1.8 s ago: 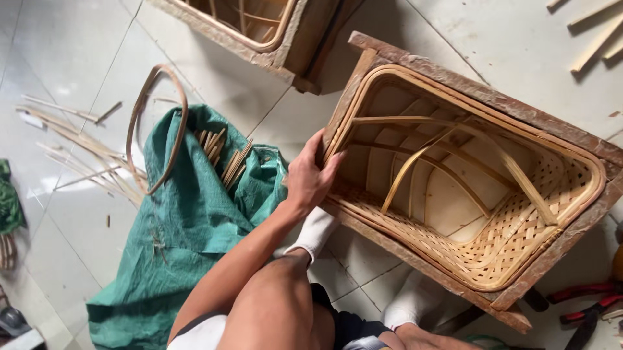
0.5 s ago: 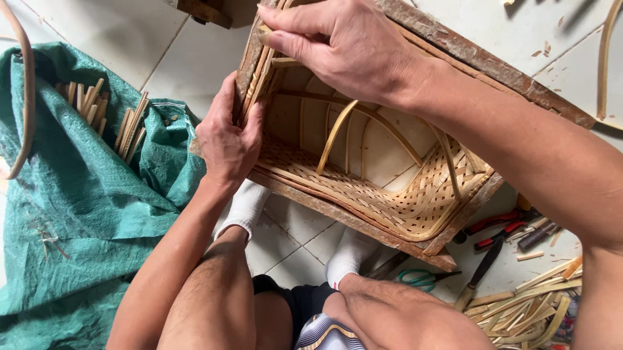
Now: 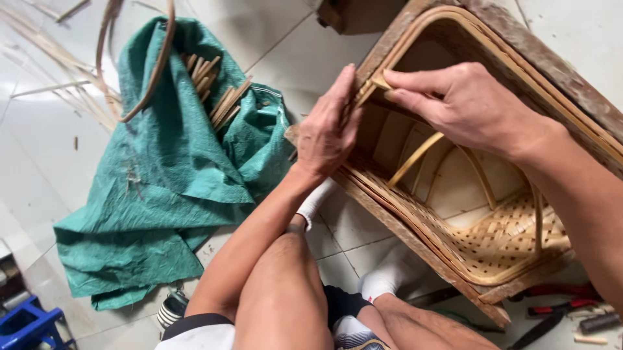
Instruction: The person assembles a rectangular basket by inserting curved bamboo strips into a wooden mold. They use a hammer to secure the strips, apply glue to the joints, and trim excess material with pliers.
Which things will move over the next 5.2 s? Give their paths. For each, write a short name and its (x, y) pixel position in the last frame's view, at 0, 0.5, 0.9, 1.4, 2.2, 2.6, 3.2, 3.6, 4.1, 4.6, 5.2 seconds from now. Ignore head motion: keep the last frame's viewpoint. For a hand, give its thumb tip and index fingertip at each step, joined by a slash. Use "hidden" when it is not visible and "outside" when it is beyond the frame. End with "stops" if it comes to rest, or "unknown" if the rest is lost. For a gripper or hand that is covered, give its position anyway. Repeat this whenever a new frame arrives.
wooden mold with woven basket: (472, 156) (469, 170) (438, 181) (449, 166) (466, 142) (473, 149) (470, 152) (480, 151) (482, 170) (443, 149) (443, 149)
thin curved bamboo strip: (533, 190) (531, 202) (521, 187) (489, 146) stops
long curved bamboo strip: hidden hidden outside outside outside (513, 161) (510, 183) (488, 189) (483, 206) (468, 176) (468, 176)
metal hammer: (439, 287) (439, 287) (439, 287) (439, 287) (439, 287) (439, 287) (439, 287) (439, 287) (439, 287) (439, 287) (491, 280)
left hand: (357, 108)/(347, 67) (359, 122)/(389, 87) (384, 119)/(390, 79) (368, 118)/(369, 80) (355, 115)/(346, 80) (354, 113)/(347, 80) (357, 110)/(351, 76) (362, 109)/(367, 80) (361, 118)/(384, 99) (373, 139)/(370, 103) (394, 239)/(433, 208)
right hand: (396, 99)/(385, 76) (399, 116)/(388, 98) (441, 121)/(450, 109) outside (598, 123)/(604, 136) (436, 83)/(435, 63) (416, 107)/(412, 79) (404, 122)/(397, 101) (398, 133)/(393, 113) (576, 323)/(592, 320) (441, 294)/(449, 294)

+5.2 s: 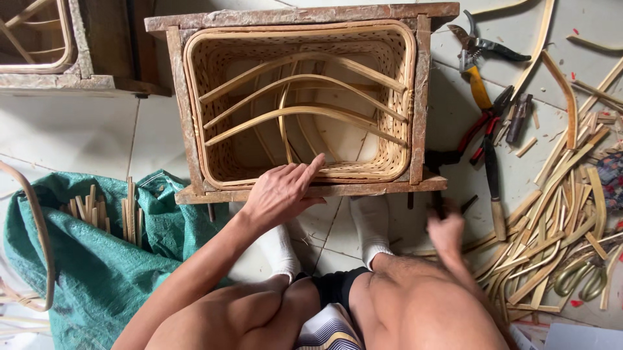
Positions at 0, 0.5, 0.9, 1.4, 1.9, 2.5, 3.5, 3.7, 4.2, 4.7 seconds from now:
wooden mold with woven basket: (304, 105) (312, 109) (309, 108) (308, 105) (285, 112) (287, 102) (309, 103) (308, 98) (307, 101) (298, 107)
metal hammer: (438, 163) (445, 197) (379, 201) (418, 167) (458, 179) (413, 191) stops
red and black pliers: (489, 122) (489, 122) (489, 122) (489, 122) (489, 122) (489, 122) (452, 175) (421, 162) (406, 161) (430, 104)
wooden-handled knife: (494, 192) (494, 192) (494, 192) (494, 192) (494, 192) (504, 173) (485, 215) stops
left hand: (320, 203)/(319, 154) (320, 202)/(316, 174) (318, 200)/(321, 166) (322, 201)/(337, 171) (376, 190)/(372, 181) (372, 186)/(374, 177) (374, 191)/(374, 182) (374, 192)/(373, 182) (372, 185)/(378, 179) (361, 20)/outside
right hand: (428, 207)/(435, 201) (461, 227)/(459, 213) (420, 231)/(416, 204) (453, 211)/(455, 198) (448, 215)/(458, 203) (493, 192)/(499, 194) (508, 188)/(492, 164) (471, 167)/(457, 138) (461, 160)/(461, 134) (439, 156)/(413, 138)

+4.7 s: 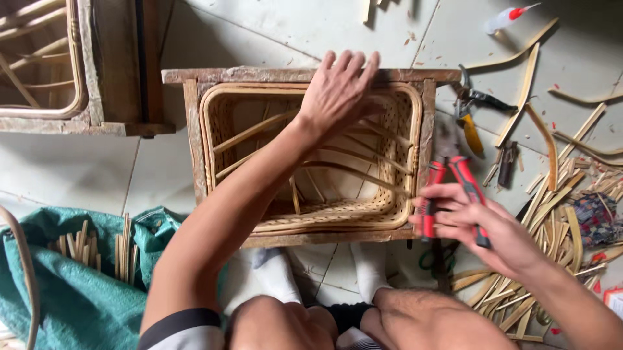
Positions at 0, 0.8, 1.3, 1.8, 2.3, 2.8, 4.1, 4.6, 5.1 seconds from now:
wooden mold with woven basket: (310, 157) (314, 146) (307, 143) (306, 143) (316, 143) (317, 137) (309, 157) (310, 155) (304, 153)
short bent bamboo strip: hidden hidden hidden hidden hidden hidden (387, 177) (391, 150) (391, 150)
red and black pliers: (448, 170) (432, 138) (468, 166) (453, 160) stops
left hand: (372, 86)/(368, 55) (352, 88)/(316, 54) (314, 88)/(274, 58) (312, 89)/(271, 53) (342, 162)/(322, 100) (326, 231)/(330, 192) (345, 116)/(371, 87) (330, 152)/(348, 112) (307, 242)/(313, 209)
right hand: (454, 213)/(426, 193) (448, 167)/(423, 163) (463, 190)/(472, 190) (461, 123)/(470, 114) outside unknown

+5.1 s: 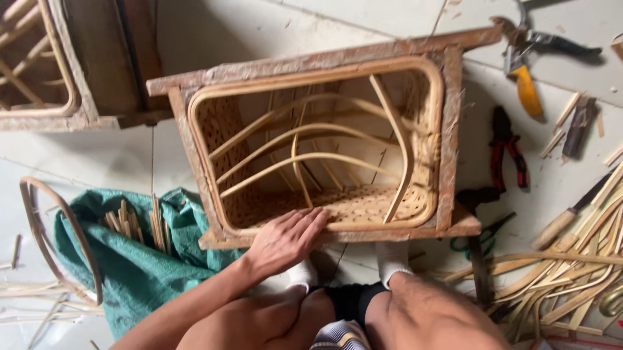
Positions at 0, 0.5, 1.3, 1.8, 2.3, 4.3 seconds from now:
wooden mold with woven basket: (316, 146) (331, 133) (314, 148) (309, 146) (322, 133) (351, 139)
short bent bamboo strip: hidden (370, 120) (366, 200) (351, 138) stops
short bent bamboo strip: hidden hidden hidden hidden (461, 185) (230, 167)
left hand: (320, 240)/(324, 209) (318, 229)/(321, 206) (322, 106)/(351, 73) (297, 227)/(295, 187) (293, 243)/(288, 213) (278, 246)/(270, 222)
right hand: (602, 30)/outside (388, 107)/(397, 79) (349, 122)/(348, 94) (608, 56)/outside (466, 57)/(495, 11) (413, 44)/(412, 17)

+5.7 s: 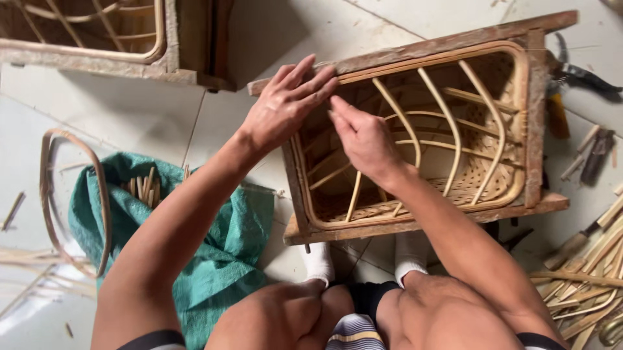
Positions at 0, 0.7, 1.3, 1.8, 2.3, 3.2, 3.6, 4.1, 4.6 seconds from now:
wooden mold with woven basket: (414, 136) (407, 115) (390, 24) (396, 40) (384, 46) (389, 49) (371, 35) (371, 42) (376, 41)
short bent bamboo strip: (357, 180) outside stops
metal hammer: (507, 235) (507, 235) (507, 235) (513, 207) (584, 203) (228, 11) outside outside outside
left hand: (309, 107)/(335, 84) (306, 152)/(287, 112) (339, 116)/(297, 81) (310, 94)/(296, 65) (321, 181)/(299, 147) (323, 176)/(297, 144) (341, 199)/(289, 150) (317, 202)/(284, 150) (317, 197)/(286, 146)
right hand: (335, 119)/(334, 99) (530, 144)/(532, 133) (571, 49)/(577, 52) (491, 231)/(526, 219) (552, 230)/(554, 223) (287, 1)/(294, 1) outside outside outside

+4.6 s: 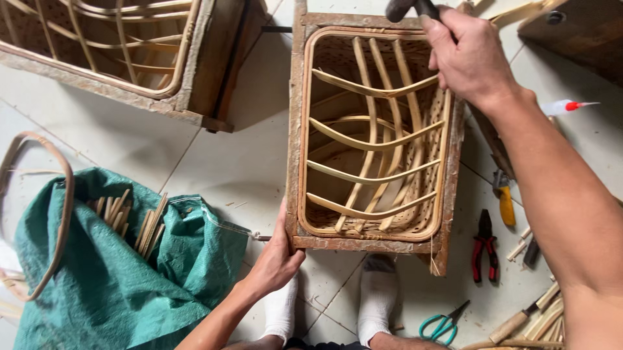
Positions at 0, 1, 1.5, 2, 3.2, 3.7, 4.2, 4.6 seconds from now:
wooden mold with woven basket: (375, 134) (369, 134) (367, 134) (370, 134) (375, 133) (374, 147) (371, 149) (380, 156)
metal hammer: (409, 8) (564, 94) (544, 92) (575, 107) (458, 262) (435, 258) (469, 258) (353, 267)
left hand: (300, 249)/(283, 195) (300, 246)/(287, 195) (297, 244)/(286, 192) (298, 246)/(289, 195) (312, 245)/(353, 228) (314, 242)/(352, 228) (301, 223)/(277, 185) (282, 206)/(290, 190)
right hand: (428, 24)/(427, 45) (492, 120)/(493, 98) (485, 103)/(487, 86) (485, 98)/(486, 79) (445, 288)/(452, 268) (441, 288)/(446, 269) (465, 286)/(463, 279) (380, 284)/(377, 251)

